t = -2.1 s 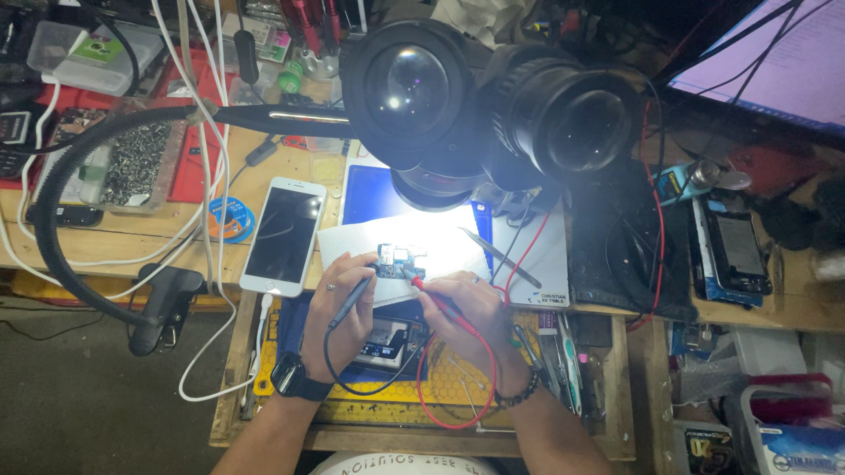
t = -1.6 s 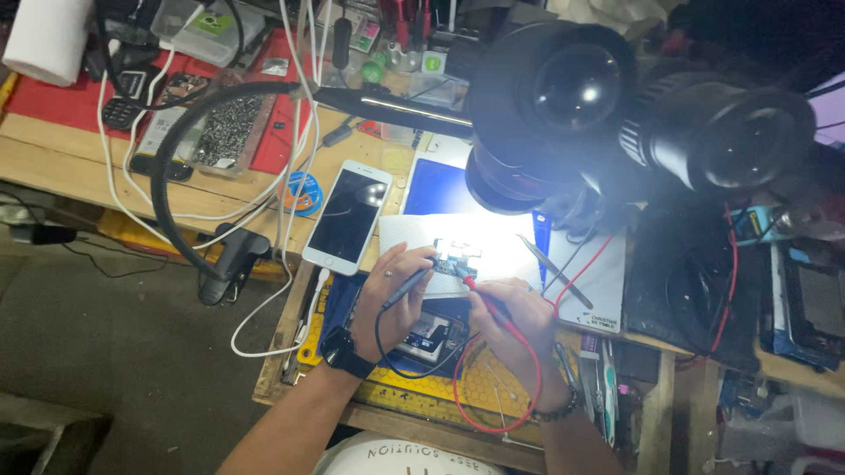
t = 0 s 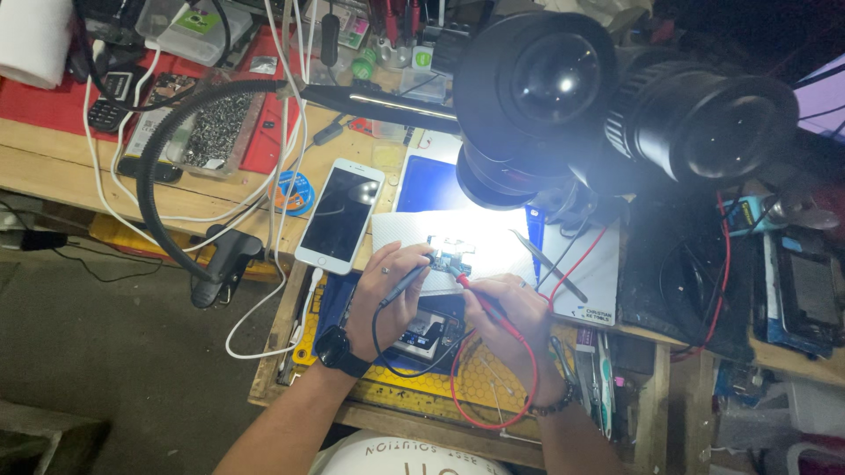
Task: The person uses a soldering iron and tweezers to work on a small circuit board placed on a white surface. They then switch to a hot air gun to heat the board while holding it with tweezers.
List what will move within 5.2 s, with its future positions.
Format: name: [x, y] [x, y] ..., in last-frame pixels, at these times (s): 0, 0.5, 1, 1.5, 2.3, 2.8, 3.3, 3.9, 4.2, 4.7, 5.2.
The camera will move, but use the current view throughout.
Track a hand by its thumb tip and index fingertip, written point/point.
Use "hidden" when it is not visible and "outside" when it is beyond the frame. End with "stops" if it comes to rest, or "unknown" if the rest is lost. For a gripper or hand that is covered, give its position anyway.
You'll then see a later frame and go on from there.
left hand: [425, 268]/[425, 258] [428, 268]/[426, 259] [426, 268]/[425, 258] [425, 269]/[424, 259] [423, 268]/[422, 258] [422, 269]/[422, 259] [423, 269]/[423, 259] [424, 269]/[422, 260] [420, 268]/[416, 259] [413, 269]/[410, 258] [410, 272]/[407, 261]

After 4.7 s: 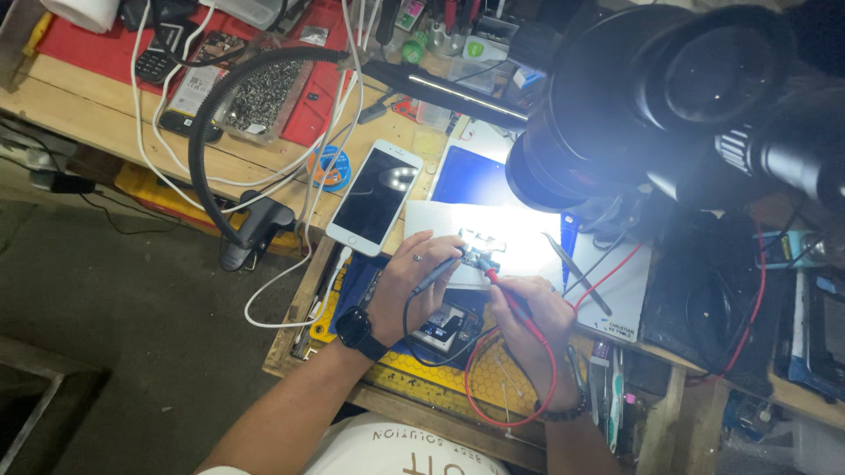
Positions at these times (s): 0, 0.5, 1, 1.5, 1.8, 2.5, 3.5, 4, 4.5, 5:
black multimeter probe: [433, 274] [432, 276] [429, 328] outside outside hidden hidden hidden hidden hidden
red multimeter probe: [510, 300] [506, 302] [647, 359] outside outside hidden hidden hidden hidden hidden
left hand: [454, 263]/[455, 251] [451, 265]/[451, 254] [419, 332]/[422, 312] outside outside outside [422, 256]/[431, 233] [467, 248]/[474, 218] [471, 201]/[473, 188] [484, 245]/[489, 183]
right hand: [492, 288]/[502, 280] [489, 291]/[499, 283] [636, 349]/[642, 342] outside outside outside unknown

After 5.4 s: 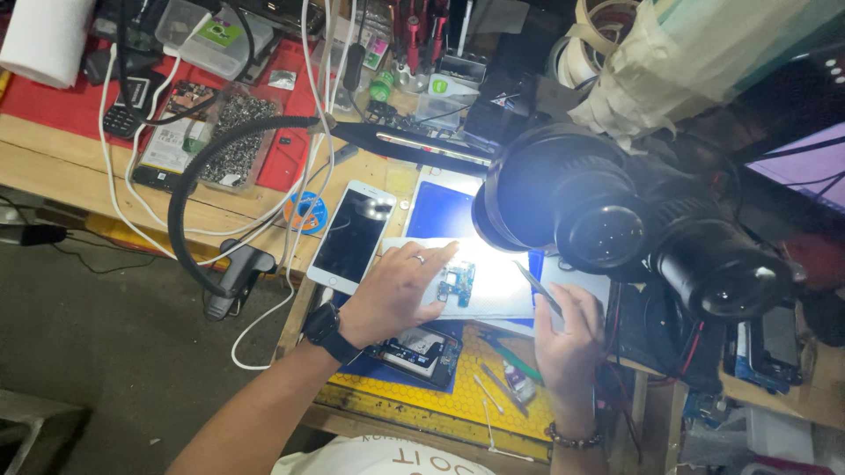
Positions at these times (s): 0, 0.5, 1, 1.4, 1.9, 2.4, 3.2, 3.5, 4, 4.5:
small circuit board: [457, 284] [460, 281] [451, 275] [461, 277] [464, 277] [465, 275] [477, 248] hidden hidden hidden
metal tweezers: [541, 292] [551, 292] [557, 297] [560, 296] [564, 299] [549, 296] [538, 292] [529, 292] [512, 291] [513, 292]
white paper pad: [462, 278] [462, 278] [462, 278] [462, 278] [462, 278] [465, 279] [464, 278] [459, 288] [448, 294] [448, 292]
left hand: [441, 304]/[454, 243] [468, 306]/[453, 257] [440, 296]/[445, 249] [442, 287]/[455, 246] [447, 288]/[458, 244] [448, 286]/[459, 243] [462, 255]/[467, 227] [465, 259]/[473, 228] [463, 264]/[464, 238] [455, 258]/[459, 228]
right hand: [537, 298]/[548, 286] [553, 299]/[560, 293] [558, 301]/[568, 298] [557, 300]/[567, 298] [560, 304]/[570, 304] [552, 304]/[561, 298] [549, 300]/[557, 296] [552, 308]/[557, 304] [559, 317]/[564, 313] [565, 321]/[571, 318]

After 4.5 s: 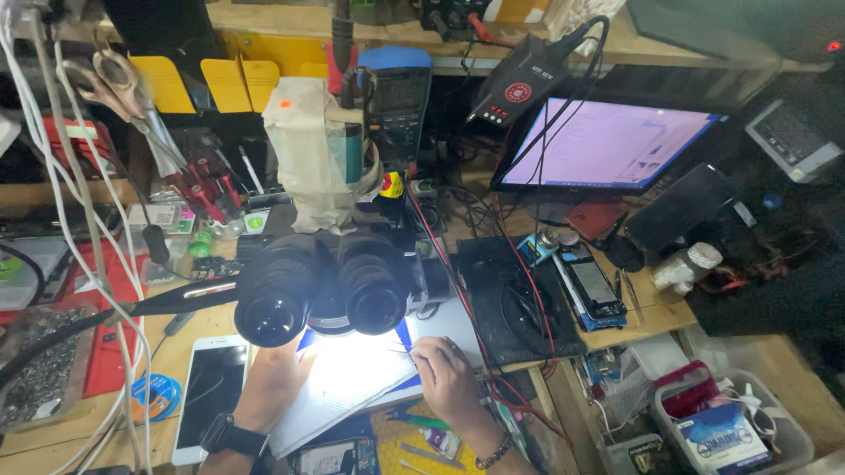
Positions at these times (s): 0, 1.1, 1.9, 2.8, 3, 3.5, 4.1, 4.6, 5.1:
small circuit board: hidden hidden hidden [336, 367] [330, 375] [330, 377] [317, 395] stops
metal tweezers: [407, 354] [408, 355] [410, 353] [399, 351] [393, 352] [377, 360] [224, 325] [225, 327] [255, 336]
white paper pad: [343, 387] [343, 384] [346, 381] [347, 367] stops
left hand: [316, 353]/[308, 326] [308, 354]/[304, 333] [313, 362]/[306, 334] [330, 398]/[300, 375] [331, 405]/[297, 376] [325, 406]/[303, 360] [296, 422]/[274, 392] [291, 422]/[267, 391] [292, 427]/[268, 387]
right hand: [417, 356]/[417, 351] [418, 357]/[419, 352] [420, 356]/[420, 351] [409, 357]/[410, 352] [407, 358]/[407, 353] [391, 369]/[390, 361] [254, 333]/[238, 325] [255, 338]/[239, 325] [275, 345]/[273, 334]

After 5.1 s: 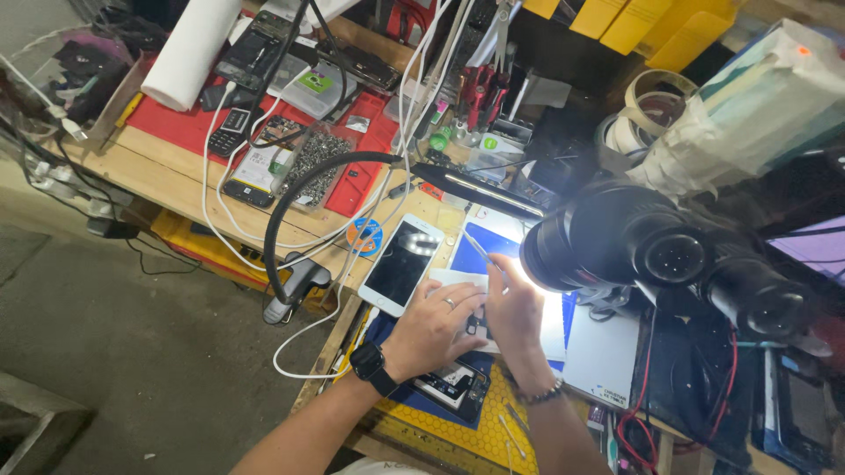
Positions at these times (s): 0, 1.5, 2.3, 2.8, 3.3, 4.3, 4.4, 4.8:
metal tweezers: [481, 251] [542, 348] [546, 352] [553, 347] [555, 346] [553, 334] stops
left hand: [481, 343]/[483, 300] [495, 343]/[502, 299] unknown
right hand: [492, 268]/[494, 258] [553, 363]/[557, 354] [557, 368]/[562, 361] [565, 359]/[572, 356] [573, 361]/[576, 355] [564, 342]/[569, 338] [565, 342]/[570, 338] [571, 341]/[575, 338]

